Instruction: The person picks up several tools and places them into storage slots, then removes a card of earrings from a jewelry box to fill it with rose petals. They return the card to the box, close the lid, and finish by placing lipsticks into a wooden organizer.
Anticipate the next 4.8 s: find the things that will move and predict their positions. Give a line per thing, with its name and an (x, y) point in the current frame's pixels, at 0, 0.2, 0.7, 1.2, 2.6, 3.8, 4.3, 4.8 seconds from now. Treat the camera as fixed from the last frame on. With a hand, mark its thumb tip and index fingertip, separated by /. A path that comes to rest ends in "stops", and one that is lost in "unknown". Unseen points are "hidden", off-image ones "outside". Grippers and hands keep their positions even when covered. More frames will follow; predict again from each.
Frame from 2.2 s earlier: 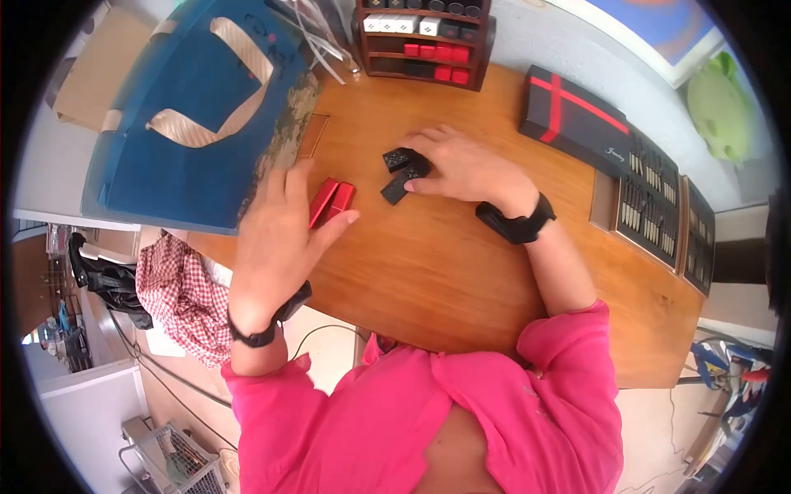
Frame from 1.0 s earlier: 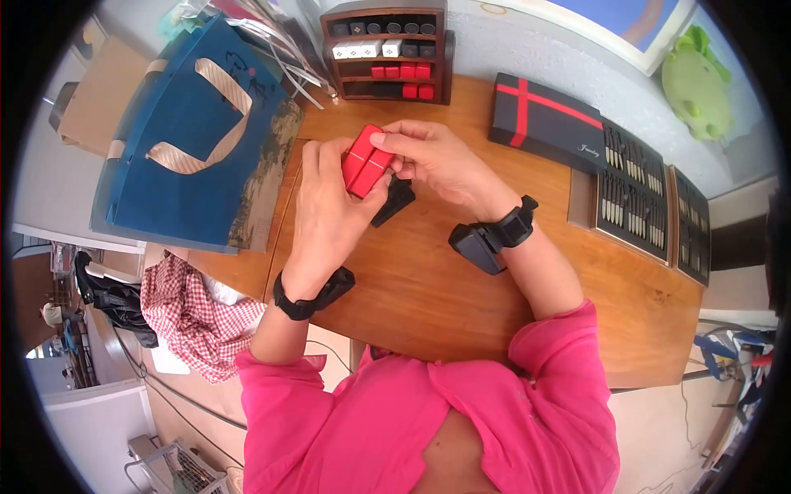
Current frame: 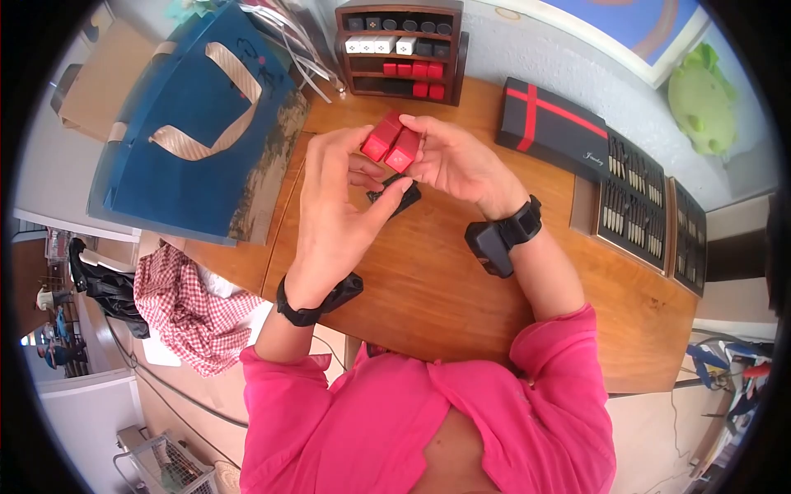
pair of red lipsticks: (392, 141) (392, 142) (371, 110) (357, 75) (350, 74) (365, 68) stops
left hand: (397, 183)/(374, 128) (399, 181)/(376, 129) (377, 124)/(350, 103) (369, 83)/(336, 76) (361, 82)/(332, 81) (374, 80)/(346, 78) (367, 88)/(363, 78) (399, 224)/(393, 172)
right hand: (407, 115)/(394, 131) (405, 117)/(390, 132) (411, 112)/(396, 122) (463, 82)/(438, 94) (413, 132)/(411, 148) (404, 168)/(404, 174) (436, 165)/(435, 165) (457, 159)/(460, 149)

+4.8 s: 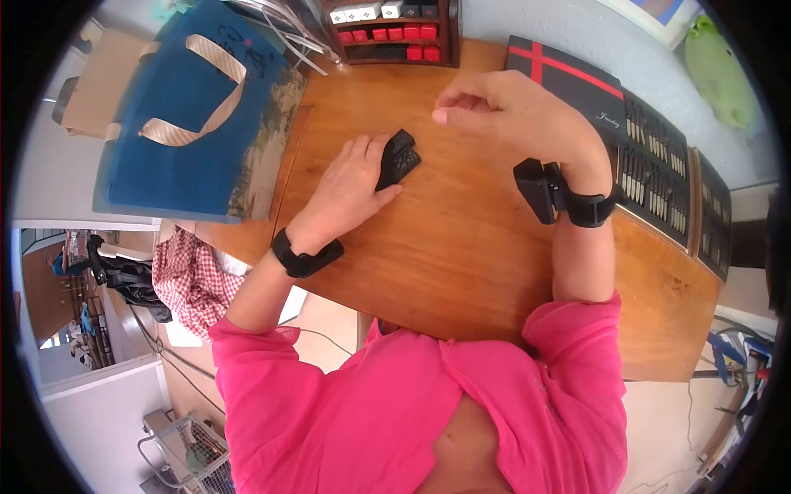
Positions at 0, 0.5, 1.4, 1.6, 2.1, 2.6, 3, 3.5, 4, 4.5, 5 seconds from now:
pair of black lipsticks: (398, 158) (387, 148) (354, 63) (356, 57) (355, 56) (357, 54) stops
left hand: (397, 191)/(387, 138) (385, 170)/(363, 145) (367, 74)/(336, 65) (371, 61)/(336, 56) (372, 59)/(335, 54) (374, 61)/(338, 57) (368, 64)/(361, 62) (320, 125)/(335, 129) (406, 115)/(414, 132) (413, 124)/(418, 133) (432, 137)/(436, 143)
right hand: (442, 116)/(451, 107) (440, 127)/(450, 112) (432, 144)/(447, 124) (425, 150)/(441, 131) (422, 159)/(436, 139) (423, 165)/(439, 144) (424, 166)/(437, 145) (420, 175)/(437, 154) (591, 246)/(600, 240) (644, 330)/(645, 328) (646, 324)/(644, 320)

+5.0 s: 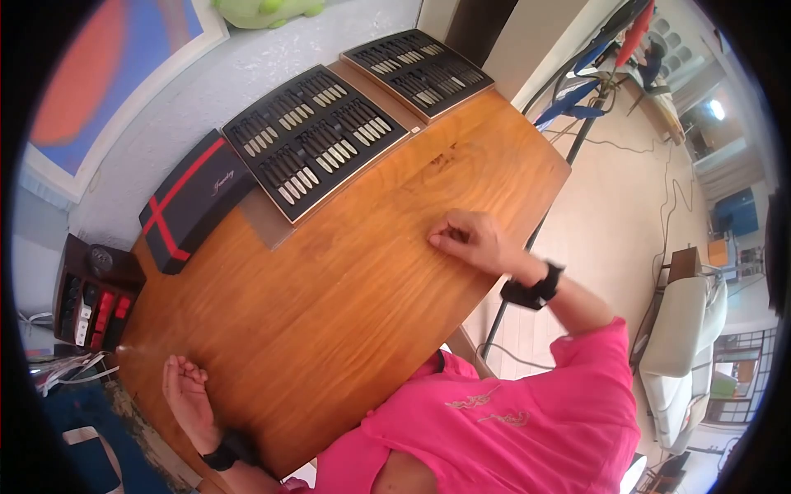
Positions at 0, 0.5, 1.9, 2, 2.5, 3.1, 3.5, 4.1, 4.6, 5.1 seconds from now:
right hand: (440, 241)/(436, 238) (462, 65)/(454, 66) (416, 84)/(426, 76) (412, 90)/(425, 78) (408, 95)/(427, 74) (403, 87)/(420, 82) (385, 95)/(420, 78) (422, 85)/(430, 84) (429, 82)/(430, 82) (428, 86)/(429, 81)

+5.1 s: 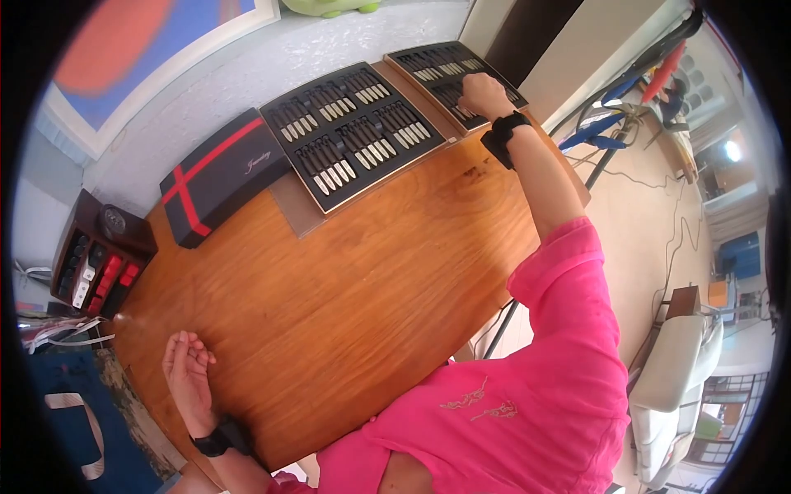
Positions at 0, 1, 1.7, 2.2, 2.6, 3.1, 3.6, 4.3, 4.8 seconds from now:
bunch of dark metal-tipped tools: (459, 104) (460, 104) (459, 105) (461, 105) (460, 105) (460, 104) (457, 108) (462, 119) (459, 120)
right hand: (468, 99)/(469, 94) (464, 97)/(470, 97) (462, 93)/(465, 94) (463, 95)/(467, 97) (457, 99)/(469, 97) (456, 101)/(465, 99) (447, 96)/(458, 97) (442, 97)/(450, 98) (437, 94)/(453, 92)

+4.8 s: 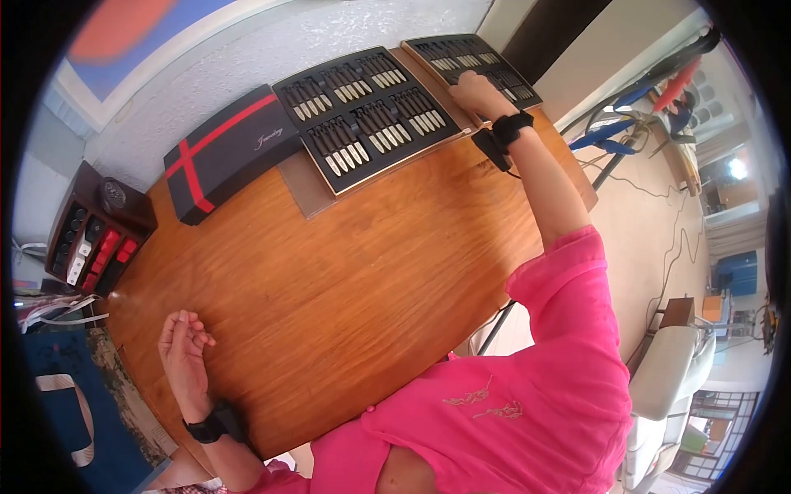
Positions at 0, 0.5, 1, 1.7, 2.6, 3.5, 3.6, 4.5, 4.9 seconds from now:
bunch of dark metal-tipped tools: (475, 111) (473, 110) (511, 110) (546, 170) (530, 151) stops
right hand: (454, 85)/(469, 84) (452, 87)/(464, 85) (505, 93)/(499, 93) (550, 152)/(542, 154) (559, 137)/(557, 137) (439, 85)/(439, 85) (434, 94)/(434, 98) (435, 107)/(439, 95) (432, 107)/(440, 96)

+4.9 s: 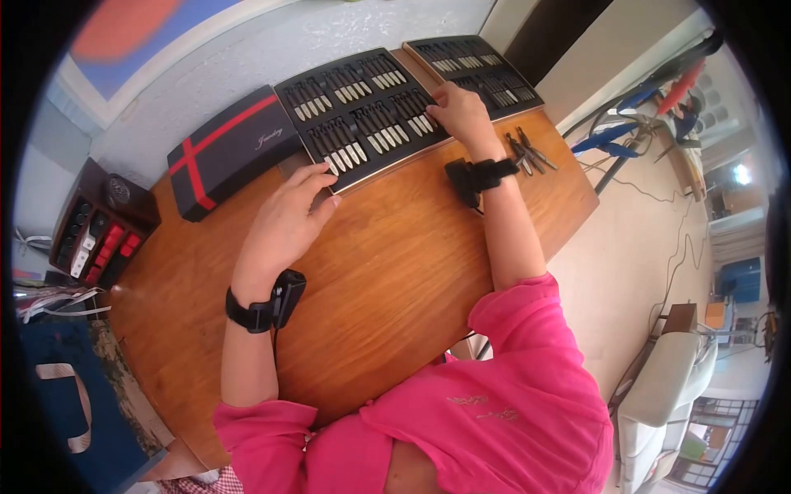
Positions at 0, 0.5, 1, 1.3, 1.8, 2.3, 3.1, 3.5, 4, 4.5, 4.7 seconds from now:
right hand: (431, 109)/(439, 98) (433, 106)/(439, 96) (435, 110)/(442, 99) (433, 112)/(439, 102) (440, 98)/(437, 89) (417, 107)/(413, 91) (415, 101)/(414, 92) (405, 103)/(411, 90) (404, 109)/(413, 102) (407, 115)/(418, 111) (401, 118)/(416, 114)

